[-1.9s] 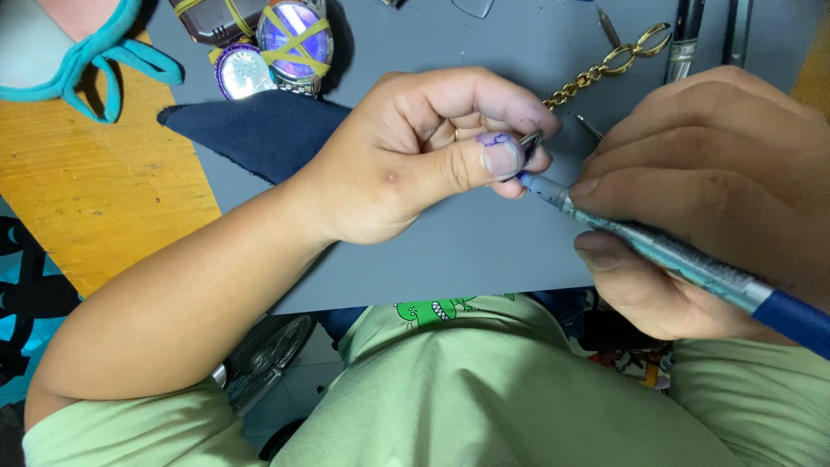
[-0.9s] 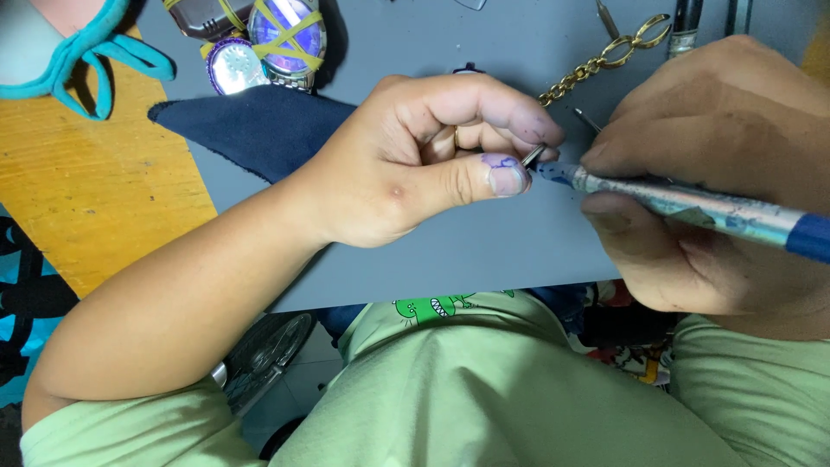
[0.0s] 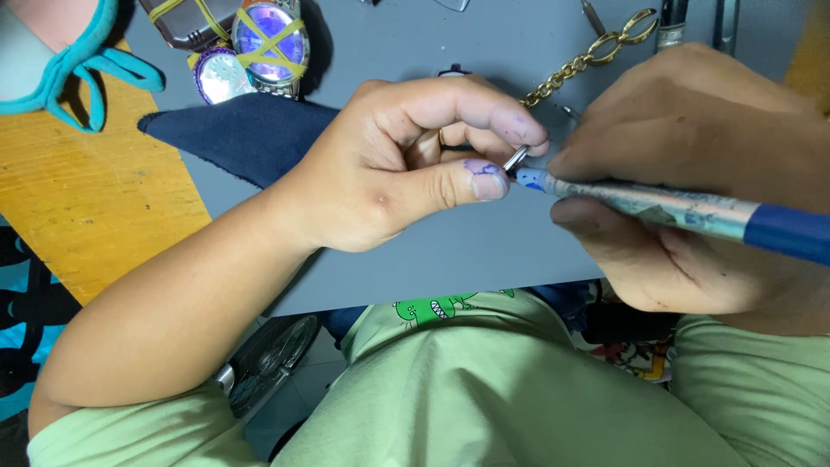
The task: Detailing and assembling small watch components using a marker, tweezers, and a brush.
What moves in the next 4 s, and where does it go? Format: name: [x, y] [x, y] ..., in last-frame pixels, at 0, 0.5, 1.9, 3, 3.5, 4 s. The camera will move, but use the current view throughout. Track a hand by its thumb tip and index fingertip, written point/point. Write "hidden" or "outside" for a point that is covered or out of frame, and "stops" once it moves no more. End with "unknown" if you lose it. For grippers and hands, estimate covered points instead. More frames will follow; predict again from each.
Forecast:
blue and silver marker pen: [681, 210] [685, 198] [711, 170] [701, 157] [682, 212] [663, 279]
metal watch case back with blue-inked inside: [515, 160] [516, 154] [527, 155] [507, 156] [489, 180] [481, 170]
left hand: [500, 188]/[527, 138] [499, 186]/[529, 128] [513, 180]/[529, 133] [480, 159]/[520, 109] [454, 171]/[523, 139] [446, 161]/[507, 122]
right hand: [553, 209]/[547, 167] [561, 192]/[564, 161] [591, 177]/[583, 142] [615, 180]/[591, 139] [617, 238]/[585, 195] [562, 240]/[570, 194]

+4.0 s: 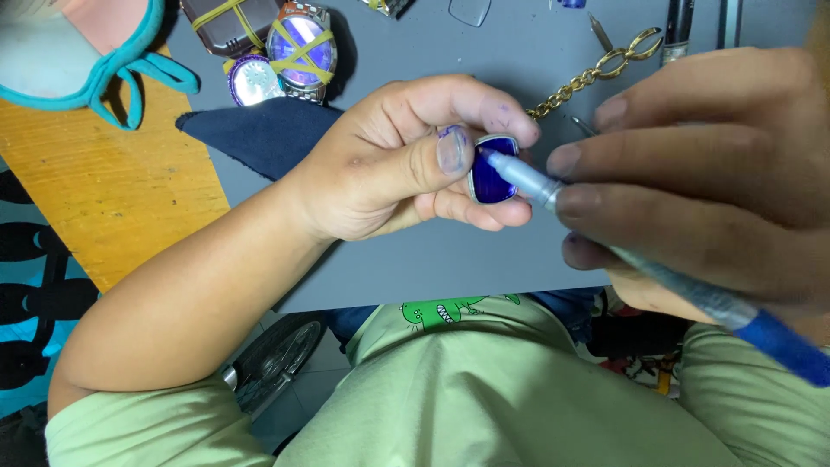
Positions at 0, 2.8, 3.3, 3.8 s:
blue and silver marker pen: [661, 270] hidden hidden [673, 212]
metal watch case back with blue-inked inside: [494, 170] [514, 140] stops
left hand: [463, 159]/[519, 127] [497, 144]/[517, 104] [500, 146]/[514, 110] [506, 152]/[518, 112]

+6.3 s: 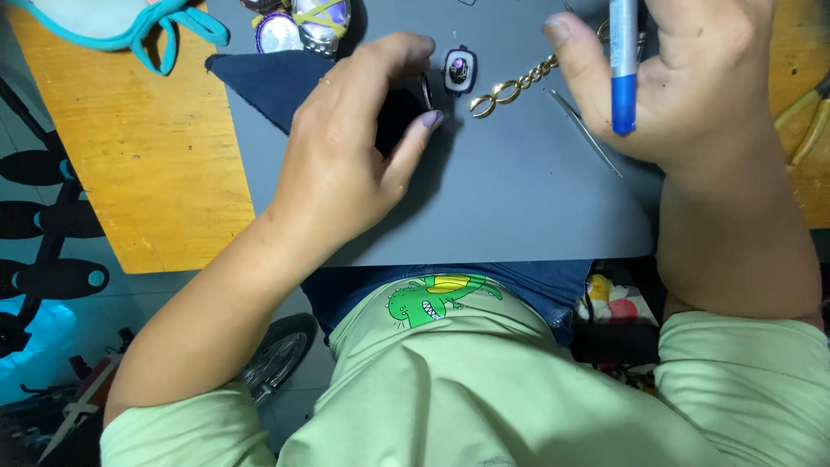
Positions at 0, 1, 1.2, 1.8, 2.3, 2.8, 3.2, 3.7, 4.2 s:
blue and silver marker pen: hidden outside outside [601, 82] [597, 90] [590, 106] outside outside [573, 8]
blue marker cap: hidden outside outside [440, 31] [449, 36] [462, 81] outside outside hidden
metal watch case back with blue-inked inside: [427, 93] hidden hidden [403, 122] stops
left hand: [425, 118]/[420, 53] [457, 26]/outside [447, 23]/outside [416, 31]/outside [430, 38]/[451, 9] [449, 87]/[474, 70] [403, 82]/[364, 21] [361, 121]/[393, 97] [375, 146]/[379, 99]

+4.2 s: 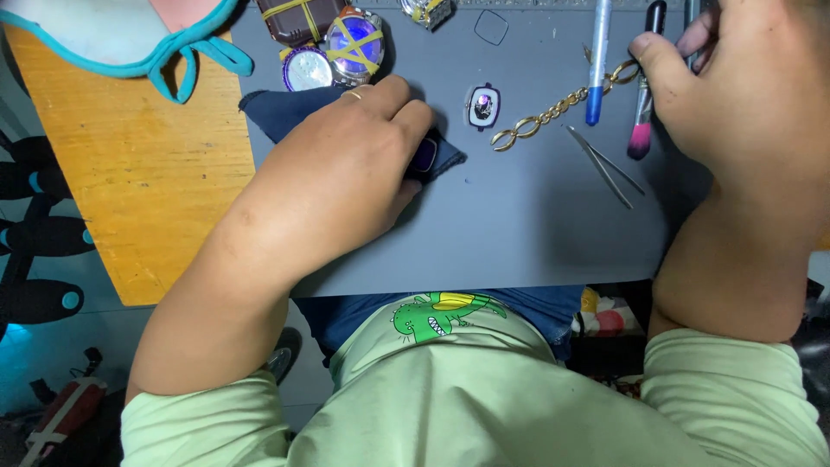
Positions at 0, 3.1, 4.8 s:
metal watch case back with blue-inked inside: [424, 156] hidden [538, 180]
left hand: [405, 186]/[412, 141] [412, 179]/[420, 190] [538, 201]/[559, 147]
right hand: [644, 34]/[699, 52] [640, 27]/[698, 42] [553, 183]/[572, 100]

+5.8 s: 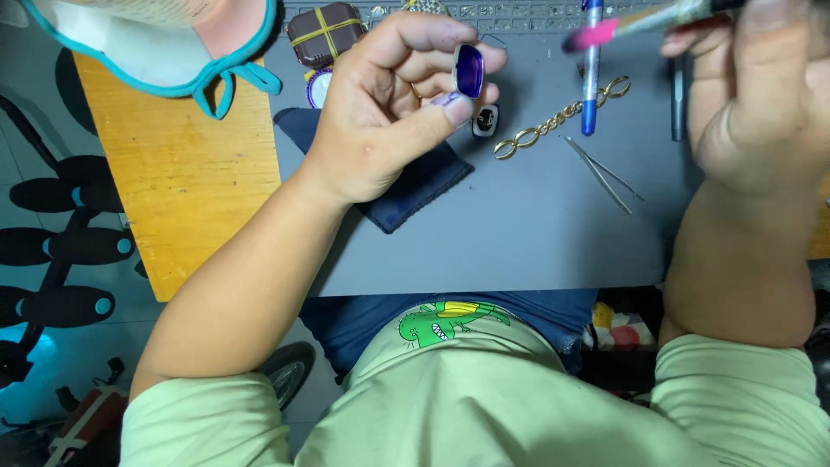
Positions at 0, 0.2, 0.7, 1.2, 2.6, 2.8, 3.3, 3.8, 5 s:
metal watch case back with blue-inked inside: [468, 71] [488, 83] [506, 103] [502, 97] [511, 112] [514, 109] [511, 103] [516, 113] [513, 110]
pink-bristled brush with black handle: [674, 16] [683, 48] [637, 82] [621, 115] [609, 164] [630, 135] [614, 140] [637, 119] [626, 123]
left hand: [468, 107]/[466, 42] [489, 121]/[483, 51] [501, 139]/[506, 73] [496, 131]/[501, 66] [502, 140]/[511, 78] stops
right hand: [785, 7]/outside [763, 42]/[745, 3] [587, 92]/[647, 53] [535, 100]/[590, 69] [516, 128]/[529, 129] [534, 108]/[549, 101] [512, 126]/[531, 117] [534, 107]/[545, 98] [541, 86]/[555, 80]

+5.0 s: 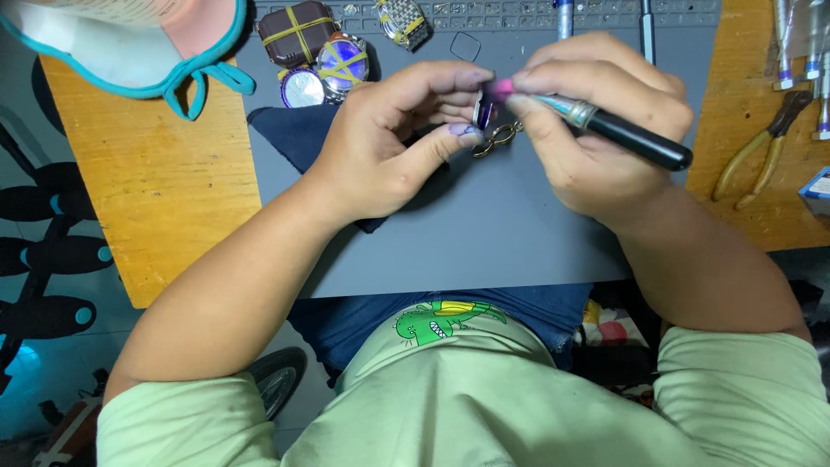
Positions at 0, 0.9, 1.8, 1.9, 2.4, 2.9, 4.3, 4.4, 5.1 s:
metal watch case back with blue-inked inside: [484, 108] [483, 109] [491, 122] [493, 135] [497, 135] [486, 147] [510, 109] [504, 110] [510, 106]
pink-bristled brush with black handle: [590, 118] [641, 146] [602, 18] stops
small watch case with exposed movement: hidden hidden hidden hidden [466, 93] [466, 93] [462, 114] [462, 114] [483, 100]
left hand: [477, 135]/[481, 78] [470, 132]/[482, 74] [473, 145]/[496, 106] [477, 151]/[500, 117] [477, 147]/[500, 136] [475, 153]/[483, 168] [460, 144]/[460, 78] [460, 144]/[461, 86] [483, 142]/[481, 68]
right hand: [510, 84]/[521, 77] [536, 119]/[548, 116] [488, 151]/[542, 90] [493, 148]/[524, 104] [501, 142]/[526, 93] [494, 160]/[490, 136] [500, 133]/[517, 87] [494, 132]/[510, 90] [504, 138]/[519, 71]

